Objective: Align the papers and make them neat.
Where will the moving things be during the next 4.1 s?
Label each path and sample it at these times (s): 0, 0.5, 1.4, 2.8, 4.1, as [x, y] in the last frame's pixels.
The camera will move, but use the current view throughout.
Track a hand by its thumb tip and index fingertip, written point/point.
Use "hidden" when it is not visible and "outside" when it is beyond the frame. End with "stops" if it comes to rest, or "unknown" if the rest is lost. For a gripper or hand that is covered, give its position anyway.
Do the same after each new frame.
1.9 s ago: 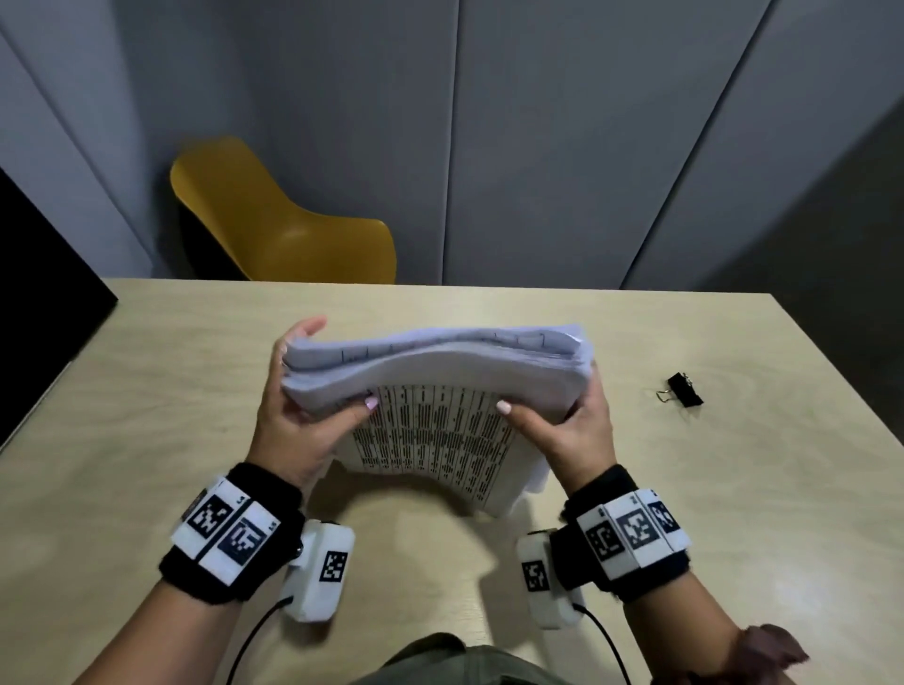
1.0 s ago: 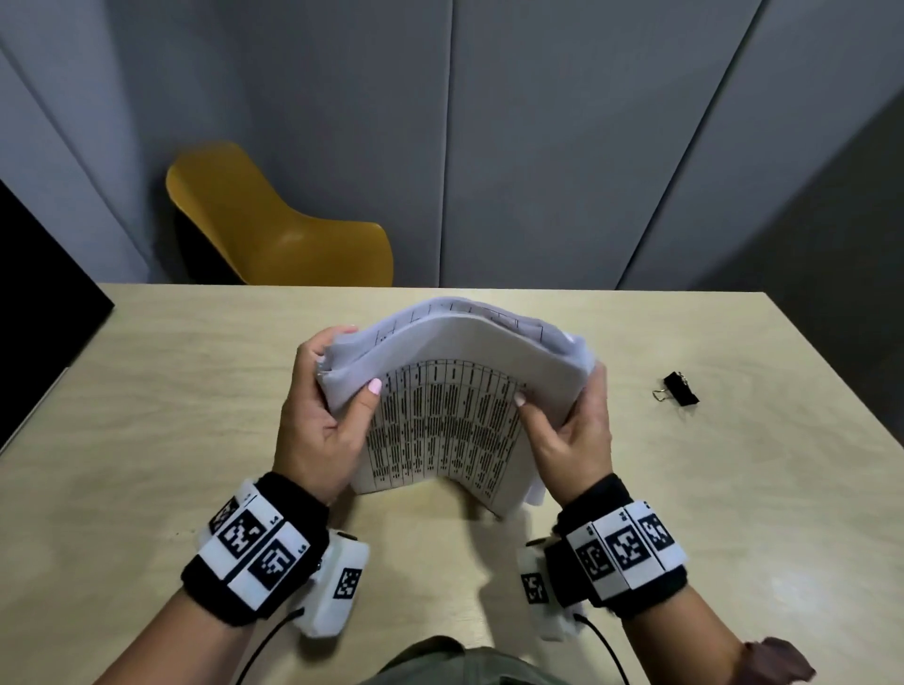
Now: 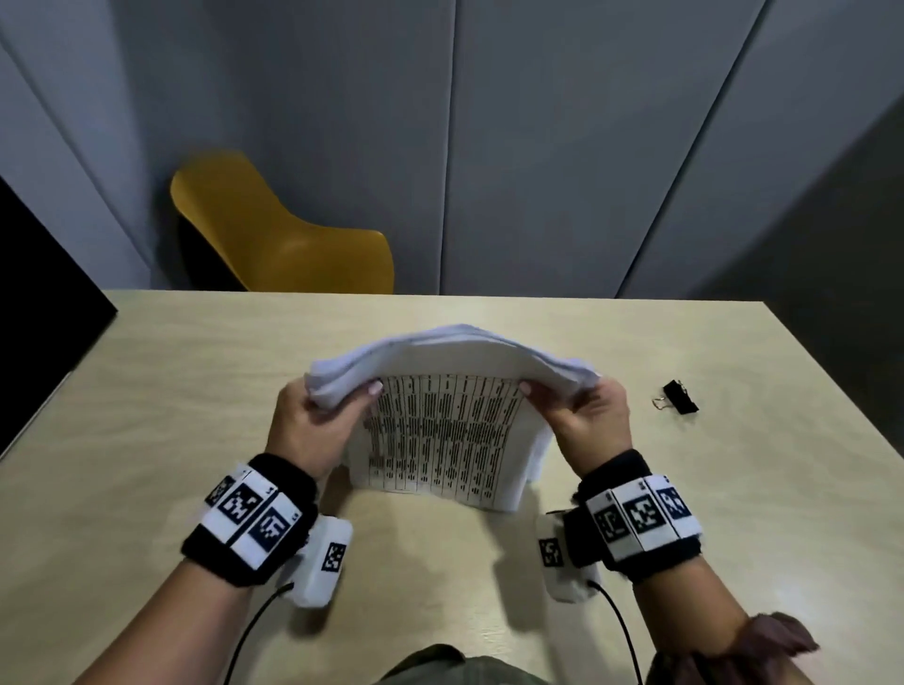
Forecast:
stack of printed papers: [446, 415] [450, 398] [434, 401] [434, 400] [443, 411]
left hand: [376, 387]/[373, 355] [378, 370]/[380, 379] [379, 383]/[320, 319] [330, 363]/[328, 316] [395, 425]/[371, 385]
right hand: [517, 386]/[526, 356] [512, 389]/[508, 379] [514, 381]/[548, 310] [525, 387]/[546, 318] [492, 427]/[503, 410]

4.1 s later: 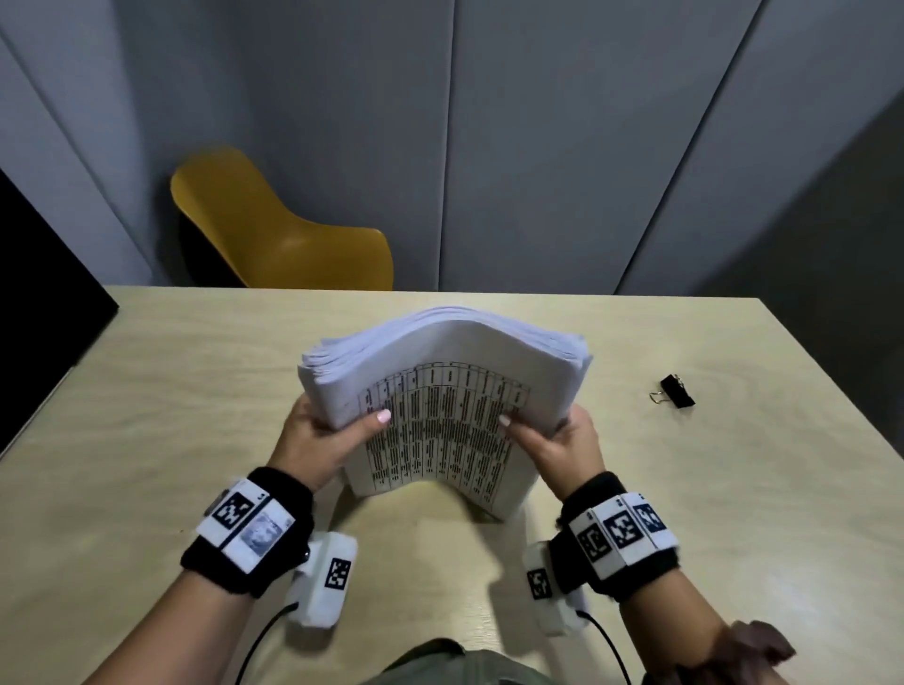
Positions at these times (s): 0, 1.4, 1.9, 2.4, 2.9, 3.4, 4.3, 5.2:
left hand: [398, 414]/[375, 376] [303, 428]/[327, 375] [353, 415]/[359, 388] [356, 397]/[349, 377] [308, 329]/[335, 361] [305, 350]/[327, 360] [325, 356]/[326, 362] [321, 338]/[319, 369]
right hand: [493, 417]/[504, 400] [545, 435]/[545, 418] [525, 429]/[531, 395] [529, 414]/[534, 392] [566, 341]/[563, 363] [571, 362]/[575, 348] [557, 360]/[557, 357] [546, 357]/[566, 353]

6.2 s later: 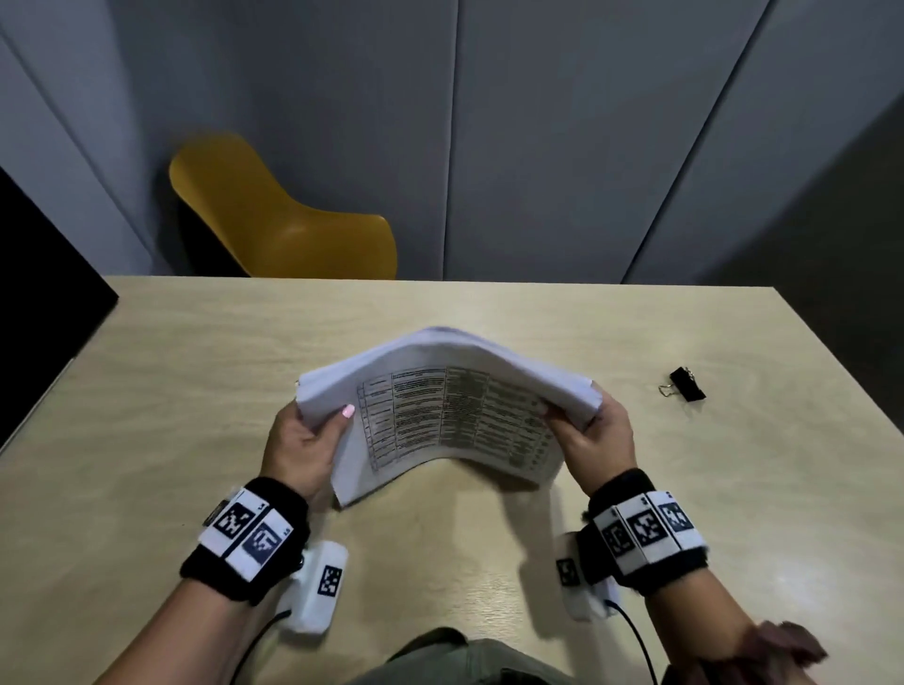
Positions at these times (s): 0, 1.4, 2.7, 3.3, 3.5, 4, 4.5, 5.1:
stack of printed papers: [445, 404] [442, 413] [449, 416] [453, 412] [441, 364] [476, 389] [455, 402] [454, 402]
left hand: [349, 406]/[346, 392] [329, 397]/[340, 348] [369, 436]/[354, 413] [369, 433]/[358, 423] [375, 426]/[380, 404] [313, 442]/[352, 394] [394, 394]/[386, 357] [372, 359]/[329, 294]
right hand: [542, 410]/[547, 393] [542, 415]/[534, 361] [516, 454]/[526, 439] [544, 427]/[576, 392] [523, 403]/[550, 383] [527, 428]/[543, 420] [509, 399]/[527, 365] [547, 368]/[588, 303]

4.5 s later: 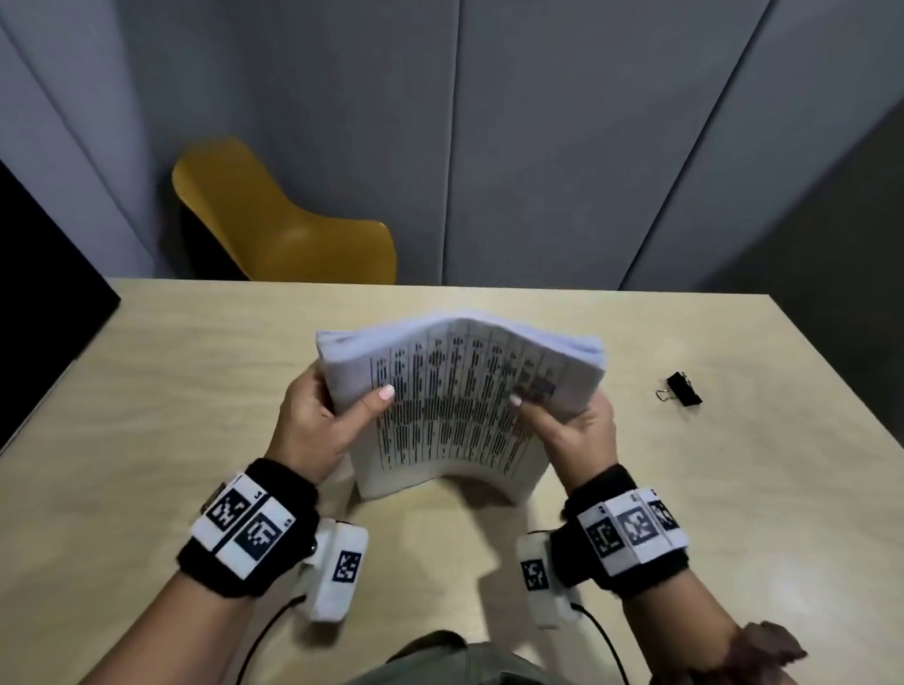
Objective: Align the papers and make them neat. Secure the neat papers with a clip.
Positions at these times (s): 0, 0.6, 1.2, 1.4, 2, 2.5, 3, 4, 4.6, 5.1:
stack of printed papers: [455, 401] [454, 399] [450, 408] [451, 405] [448, 404] [449, 412] [453, 407] [461, 411] [458, 430] [458, 488]
left hand: [396, 392]/[387, 356] [375, 357]/[334, 293] [316, 352]/[358, 300] [324, 359]/[371, 304] [372, 361]/[334, 273] [345, 350]/[381, 334] [334, 319]/[372, 298] [413, 435]/[396, 400] [405, 427]/[396, 429] [405, 469]/[412, 465]
right hand: [507, 399]/[526, 366] [545, 368]/[584, 304] [573, 346]/[550, 317] [572, 360]/[545, 306] [523, 373]/[558, 289] [568, 341]/[534, 311] [581, 340]/[564, 293] [510, 442]/[511, 417] [502, 463]/[514, 457] [510, 481]/[518, 482]

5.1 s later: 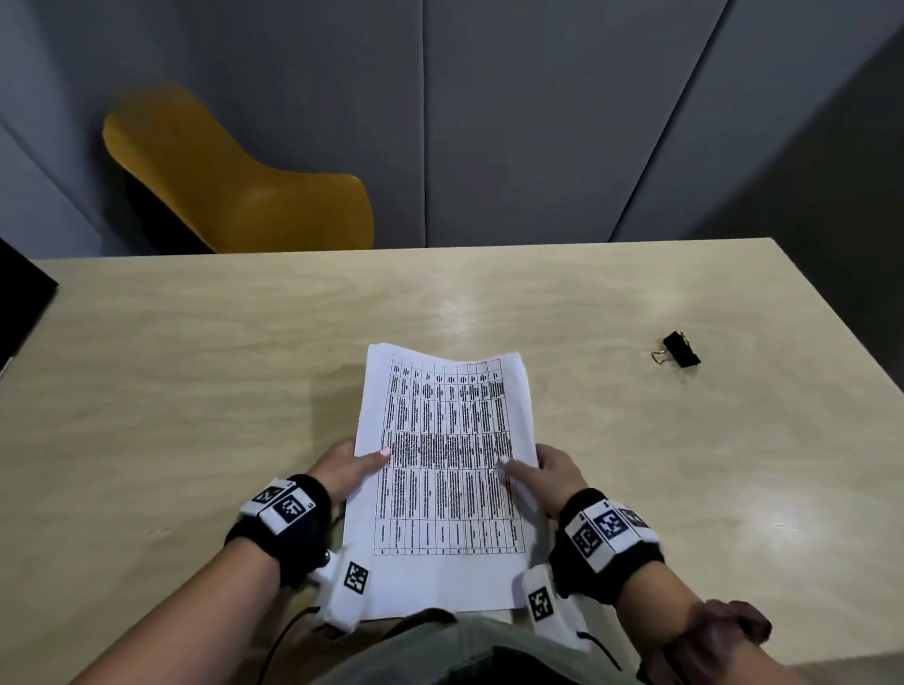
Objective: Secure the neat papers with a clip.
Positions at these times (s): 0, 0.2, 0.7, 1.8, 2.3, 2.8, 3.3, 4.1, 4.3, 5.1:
stack of printed papers: [445, 473] [444, 473] [445, 479] [440, 487] [438, 487] [440, 501] [450, 497] [450, 491] [452, 494] [446, 488]
black binder clip: [679, 349] [679, 349] [679, 349] [663, 344] [480, 435] [467, 449] [444, 367] [424, 377] stops
left hand: [387, 457]/[394, 451] [391, 452]/[394, 448] [392, 462]/[390, 464] [397, 454]/[383, 448] [401, 452]/[383, 448] [401, 476]/[385, 466] [398, 464]/[380, 463] [401, 467]/[390, 471] [394, 474]/[379, 475] [391, 387]/[400, 389]
right hand: [500, 463]/[508, 463] [520, 452]/[521, 475] [524, 463]/[521, 479] [662, 358]/[663, 346] [475, 425]/[496, 418] [467, 443]/[480, 425] [443, 349]/[447, 338] [423, 356]/[423, 354] [420, 354]/[422, 354] [416, 417]/[422, 399]

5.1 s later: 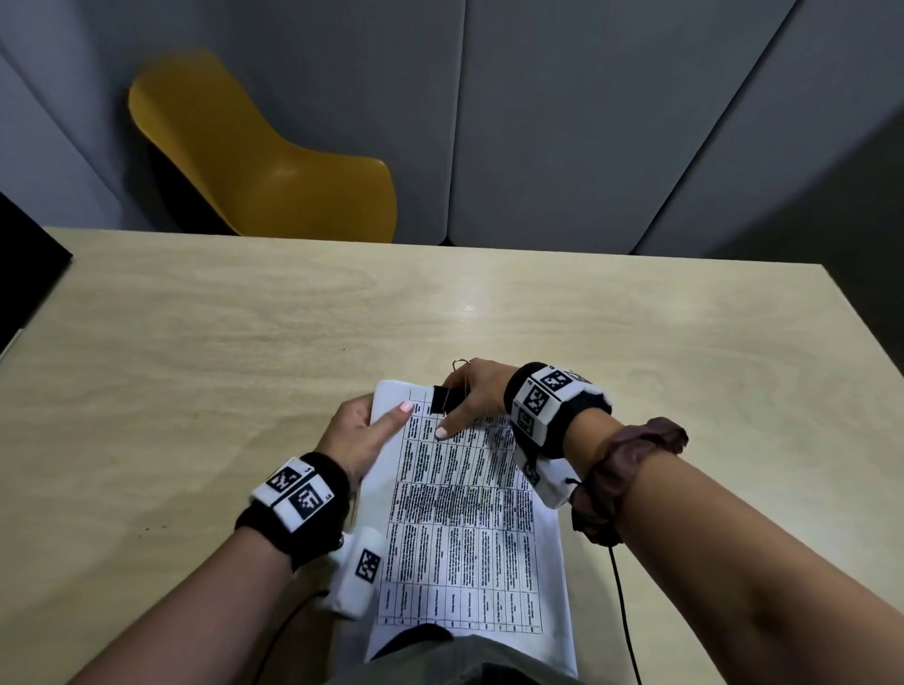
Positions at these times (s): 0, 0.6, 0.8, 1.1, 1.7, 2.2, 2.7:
stack of printed papers: [459, 516] [460, 520] [459, 519] [459, 519] [458, 517] [447, 492] [438, 434]
black binder clip: [448, 398] [457, 408] [460, 403] [452, 398] [447, 398] [437, 376] [414, 335]
left hand: [409, 401]/[418, 404] [424, 387]/[430, 387] [422, 384]/[426, 390] [419, 380]/[420, 388] [415, 399]/[417, 398] [378, 452]/[390, 438] [374, 394]/[363, 378]
right hand: [433, 435]/[439, 414] [428, 397]/[443, 415] [441, 371]/[446, 403] [432, 433]/[450, 402] [436, 387]/[443, 397] [467, 384]/[482, 345] [517, 427]/[526, 411]

